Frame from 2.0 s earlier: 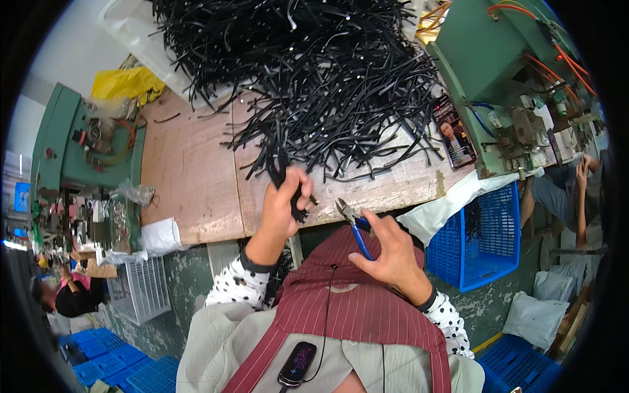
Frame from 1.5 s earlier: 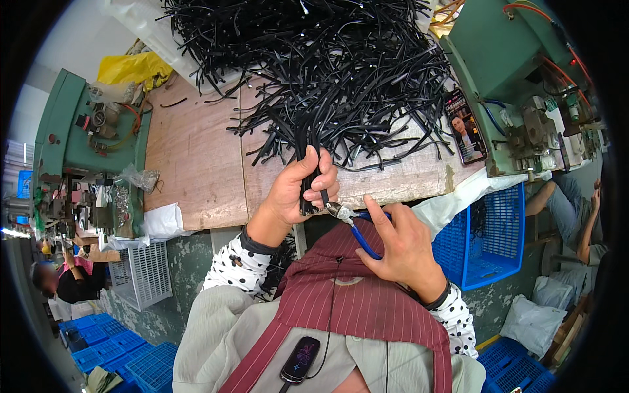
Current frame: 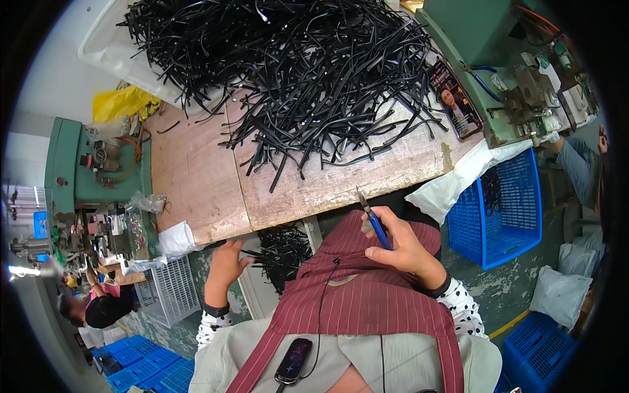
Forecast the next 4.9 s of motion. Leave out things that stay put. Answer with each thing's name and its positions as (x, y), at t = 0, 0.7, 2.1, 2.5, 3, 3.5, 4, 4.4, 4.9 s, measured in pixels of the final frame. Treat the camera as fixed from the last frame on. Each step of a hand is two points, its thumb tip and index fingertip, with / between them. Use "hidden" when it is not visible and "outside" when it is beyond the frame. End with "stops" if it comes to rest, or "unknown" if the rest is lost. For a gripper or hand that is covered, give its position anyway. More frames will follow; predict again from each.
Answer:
blue-handled cutting pliers: (372, 218) (419, 229) (354, 224) (356, 223) (361, 222) (364, 205) (358, 200) stops
black eyeglass arm: hidden (392, 112) (313, 173) (287, 209) (309, 180) hidden hidden hidden hidden
left hand: (255, 255)/(248, 240) (391, 126)/(392, 118) (295, 154)/(314, 177) (295, 214)/(313, 201) (285, 168)/(307, 175) (154, 349)/(125, 329) (227, 375)/(191, 350) (331, 344)/(319, 309) (379, 321)/(379, 295)
right hand: (365, 253)/(366, 213) (399, 250)/(412, 215) (367, 239)/(347, 204) (356, 250)/(350, 195) (361, 248)/(353, 195) (355, 223)/(363, 186) (354, 219)/(359, 178) (351, 217)/(356, 175) (350, 217)/(356, 173)

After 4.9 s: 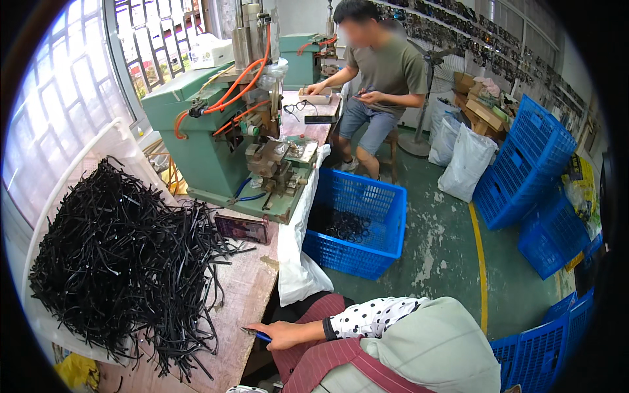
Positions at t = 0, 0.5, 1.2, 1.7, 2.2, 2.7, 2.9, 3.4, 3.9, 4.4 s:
blue-handled cutting pliers: (260, 335) (259, 334) (259, 335) (268, 331) (267, 330) (269, 328) (266, 332) (242, 355) stops
small bunch of black eyeglass arms: hidden hidden hidden hidden (189, 329) (215, 366) (199, 366) (197, 359) (199, 365) (198, 372)
left hand: (265, 359)/(241, 348) (286, 339)/(270, 332) (243, 352)/(237, 352) (191, 322)/(180, 320) (194, 326)/(186, 317) (205, 360)/(203, 357) (197, 362)/(199, 362) (182, 350)/(203, 355) (183, 359)/(203, 360) (197, 367)/(213, 363)
right hand: (270, 348)/(245, 324) (270, 347)/(245, 323) (268, 348)/(245, 325) (276, 345)/(255, 321) (277, 345)/(253, 322) (277, 343)/(254, 321) (277, 346)/(250, 325) (259, 355)/(225, 356) (262, 353)/(226, 353) (266, 362)/(227, 349)

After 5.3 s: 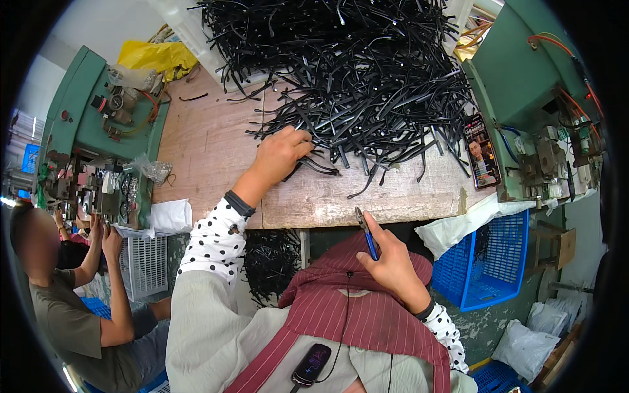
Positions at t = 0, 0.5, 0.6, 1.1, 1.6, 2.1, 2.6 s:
blue-handled cutting pliers: (368, 235) (367, 234) (364, 234) (346, 234) (349, 236) (349, 237) (364, 233)
small bunch of black eyeglass arms: (303, 160) (291, 157) (316, 179) (304, 181) (309, 184) (298, 207) (319, 175)
left hand: (301, 151)/(309, 147) (306, 150)/(307, 137) (315, 171)/(317, 164) (312, 171)/(320, 191) (316, 172)/(323, 193) (309, 200)/(320, 206) (308, 170)/(321, 157)
right hand: (360, 256)/(368, 211) (358, 257)/(364, 212) (357, 256)/(362, 212) (356, 251)/(339, 218) (361, 253)/(341, 218) (351, 258)/(345, 213) (358, 253)/(359, 209)

